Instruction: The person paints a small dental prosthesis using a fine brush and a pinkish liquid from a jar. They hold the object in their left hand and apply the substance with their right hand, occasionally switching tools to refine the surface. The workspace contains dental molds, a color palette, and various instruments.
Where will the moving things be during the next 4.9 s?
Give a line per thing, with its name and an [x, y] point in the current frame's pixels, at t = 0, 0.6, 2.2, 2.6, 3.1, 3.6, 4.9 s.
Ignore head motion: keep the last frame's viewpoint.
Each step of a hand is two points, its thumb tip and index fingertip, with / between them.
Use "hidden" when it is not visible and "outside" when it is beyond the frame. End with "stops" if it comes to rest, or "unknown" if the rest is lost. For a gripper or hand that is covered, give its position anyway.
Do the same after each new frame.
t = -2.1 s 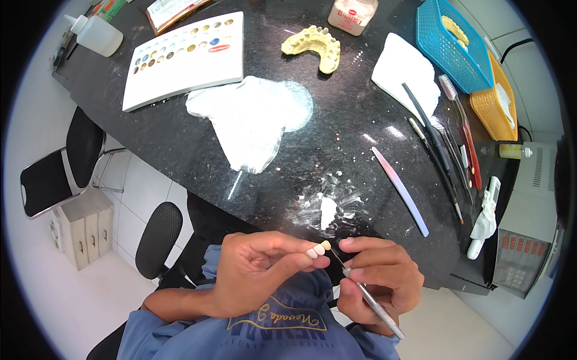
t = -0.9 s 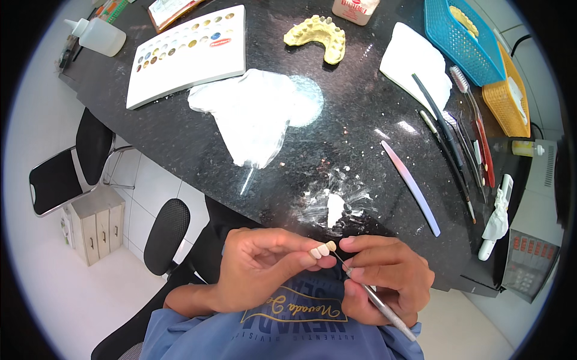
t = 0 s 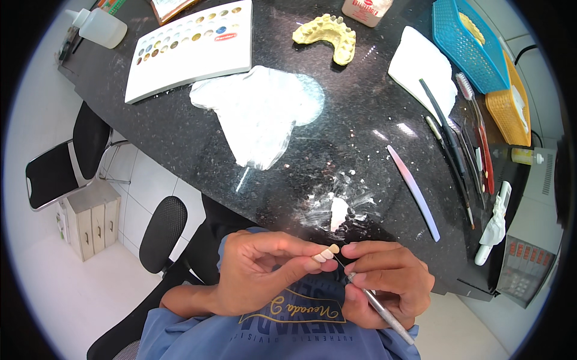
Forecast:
small dental bridge: [326, 254] [326, 255] [325, 254] [334, 252] [333, 254] [332, 256] [319, 239]
silver-handled scalpel: [372, 300] [372, 300] [376, 301] [392, 303] [372, 303] [372, 303] [452, 229]
left hand: [313, 266]/[326, 250] [315, 266]/[324, 250] [313, 261]/[319, 253] [318, 261]/[327, 252] [316, 261]/[327, 251] [317, 262]/[326, 253] [307, 247]/[319, 234]
right hand: [340, 281]/[356, 272] [339, 279]/[356, 271] [348, 282]/[360, 274] [409, 339]/[401, 267] [339, 280]/[361, 276] [338, 281]/[358, 276] [453, 253]/[462, 237]

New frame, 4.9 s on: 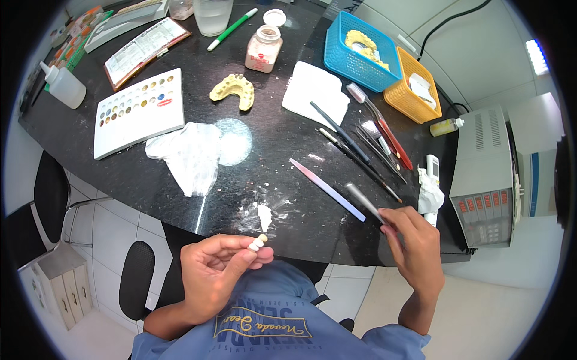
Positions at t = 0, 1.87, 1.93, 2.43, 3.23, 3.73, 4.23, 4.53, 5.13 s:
small dental bridge: [258, 243] [282, 248] [282, 250] [276, 245] [265, 243] [270, 246] stops
dark blue paintbrush: [345, 138] outside outside [262, 183] [333, 244] [322, 267] stops
left hand: [250, 251]/[257, 239] [267, 258]/[276, 247] [269, 258]/[277, 246] [266, 255]/[275, 244] [257, 252]/[264, 244] stops
right hand: [387, 227]/[388, 211] outside outside [255, 184]/[250, 167] [327, 253]/[331, 242] [317, 279]/[332, 267] stops

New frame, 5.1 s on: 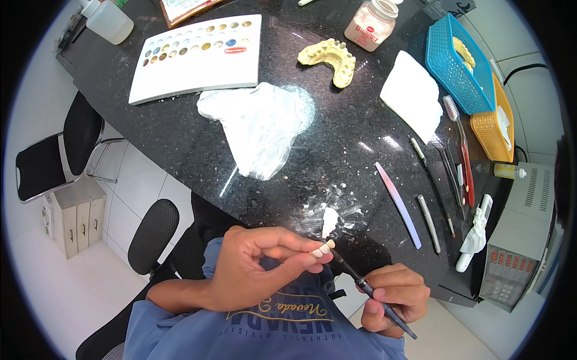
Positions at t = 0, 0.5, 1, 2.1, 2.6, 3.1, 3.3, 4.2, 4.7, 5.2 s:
small dental bridge: [324, 248] [324, 248] [322, 248] [302, 243] [293, 238] [298, 235] [302, 232] [294, 235] [289, 236] [290, 241]
dark blue paintbrush: [372, 292] [373, 292] [396, 286] [485, 291] [390, 148] stops
folded white tissue: [411, 94] [411, 94] [411, 94] [411, 94] [411, 94] [412, 89] [419, 87] [308, 203] [454, 115] [445, 117]
left hand: [309, 256]/[318, 245] [307, 255]/[315, 249] [307, 255]/[315, 245] [293, 249]/[305, 239] [284, 242]/[292, 237] [287, 242]/[298, 235] [288, 242]/[302, 232] [286, 244]/[294, 241] [285, 242]/[286, 233] [282, 248]/[292, 237]
right hand: [355, 296]/[377, 291] [355, 295]/[377, 289] [372, 297]/[394, 289] [464, 276]/[469, 264] [437, 177]/[442, 162] [411, 112]/[415, 101] [421, 102]/[420, 93] [328, 261]/[321, 241] [500, 132]/[507, 112] [429, 241]/[437, 224]

